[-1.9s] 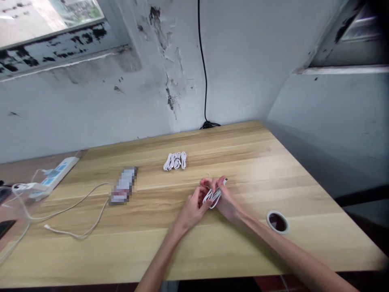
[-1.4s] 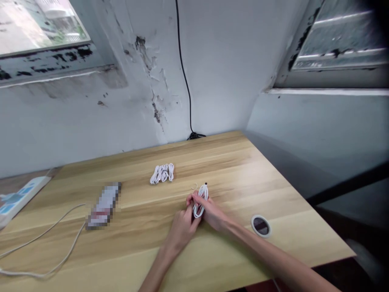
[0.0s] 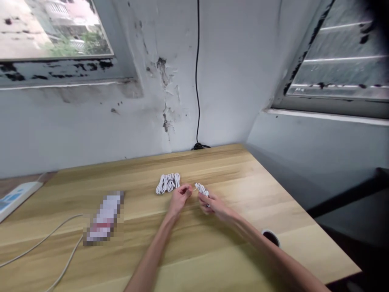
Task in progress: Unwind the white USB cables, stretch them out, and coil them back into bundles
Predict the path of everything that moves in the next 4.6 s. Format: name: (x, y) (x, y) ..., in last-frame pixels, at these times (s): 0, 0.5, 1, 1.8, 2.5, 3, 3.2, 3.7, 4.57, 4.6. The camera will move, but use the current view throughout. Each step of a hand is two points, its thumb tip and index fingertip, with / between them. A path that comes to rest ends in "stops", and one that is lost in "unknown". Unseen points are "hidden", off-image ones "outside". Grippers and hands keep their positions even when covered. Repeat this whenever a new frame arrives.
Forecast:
white USB cable: (203, 193) (196, 193) (197, 192) (196, 186) (195, 187) (195, 187) (194, 186) stops
right hand: (199, 194)/(202, 200) (193, 200)/(194, 199) (199, 191)/(194, 192) (196, 194)/(192, 188) (199, 190)/(198, 191) (199, 190)/(203, 193) (200, 190)/(200, 192) (198, 192)/(199, 186) (198, 192)/(200, 192) (198, 192)/(200, 192)

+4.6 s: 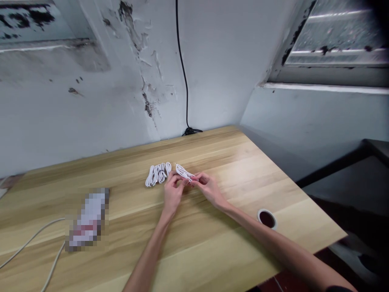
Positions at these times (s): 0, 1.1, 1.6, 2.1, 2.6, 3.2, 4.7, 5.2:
white USB cable: (185, 173) (190, 177) (194, 175) (197, 179) (193, 175) (196, 178) stops
left hand: (187, 178)/(187, 182) (191, 183)/(186, 182) (192, 186)/(192, 185) (187, 191)/(195, 187) (188, 187)/(190, 184) (188, 189)/(193, 186) (191, 186)/(191, 182) (190, 184)/(190, 180)

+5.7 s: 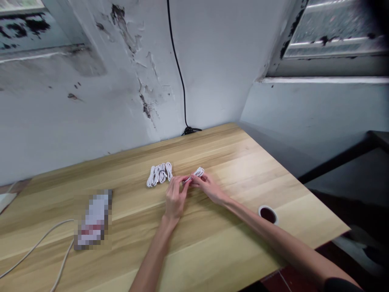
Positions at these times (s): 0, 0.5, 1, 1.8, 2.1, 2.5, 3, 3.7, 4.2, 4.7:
white USB cable: (196, 174) (195, 173) (174, 167) (175, 171) (175, 171) (175, 171) (175, 171) (175, 171) (176, 169) hidden
left hand: (190, 183)/(188, 179) (189, 183)/(190, 181) (175, 171)/(178, 172) (183, 187)/(181, 191) (154, 191)/(154, 200) (172, 201)/(169, 212) (174, 202)/(171, 211) (171, 201)/(169, 208) stops
right hand: (194, 177)/(190, 179) (194, 174)/(192, 176) (202, 169)/(199, 170) (204, 169)/(198, 172) (201, 171)/(200, 178) (198, 175)/(206, 185) (193, 183)/(207, 186) (178, 173)/(180, 175) (177, 176)/(181, 168) unknown

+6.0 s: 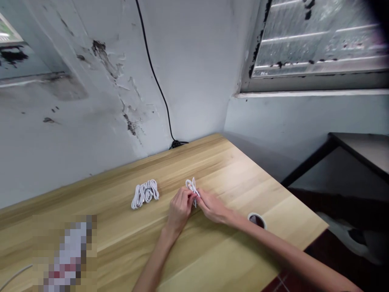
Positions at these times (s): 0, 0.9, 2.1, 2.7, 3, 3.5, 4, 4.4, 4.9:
white USB cable: (193, 190) (193, 188) (199, 183) (194, 189) (193, 186) (195, 189) (197, 191) (194, 190) (191, 191)
left hand: (193, 196)/(193, 197) (175, 185)/(176, 188) (185, 187)/(188, 200) (187, 188)/(188, 194) (183, 186)/(185, 191) (182, 187)/(184, 191) (184, 188)/(185, 193) stops
right hand: (196, 198)/(196, 201) (196, 194)/(197, 198) (199, 189)/(196, 192) (197, 187)/(193, 187) (197, 189)/(191, 183) (194, 194)/(189, 183) (195, 193)/(194, 189) (203, 185)/(200, 181) (196, 199)/(197, 199)

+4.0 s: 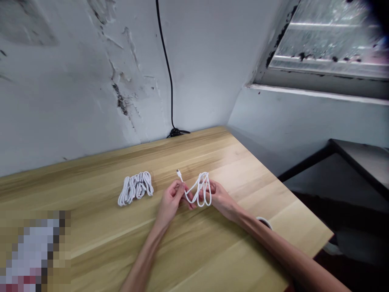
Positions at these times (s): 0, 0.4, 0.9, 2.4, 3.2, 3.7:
white USB cable: (201, 190) (197, 188) (193, 189) (206, 218) (206, 210) (208, 220)
left hand: (187, 185)/(187, 191) (187, 186)/(188, 191) (188, 186)/(189, 191) (205, 217)/(200, 218) (195, 205)/(191, 210) (142, 258)/(141, 248)
right hand: (201, 193)/(198, 187) (209, 183)/(205, 178) (199, 199)/(201, 199) (204, 193)/(206, 201) (213, 176)/(214, 180) (219, 178)/(215, 181)

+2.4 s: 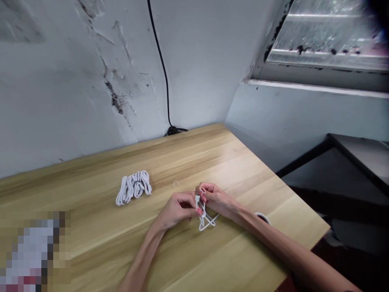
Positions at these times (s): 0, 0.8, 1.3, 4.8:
white USB cable: (204, 216) (203, 207) (206, 217) (215, 245)
left hand: (203, 214)/(198, 215) (192, 204)/(189, 208) (137, 258)/(137, 247) unknown
right hand: (202, 191)/(204, 198) (210, 173)/(212, 178) (216, 175)/(213, 178) (324, 177)/(315, 181)

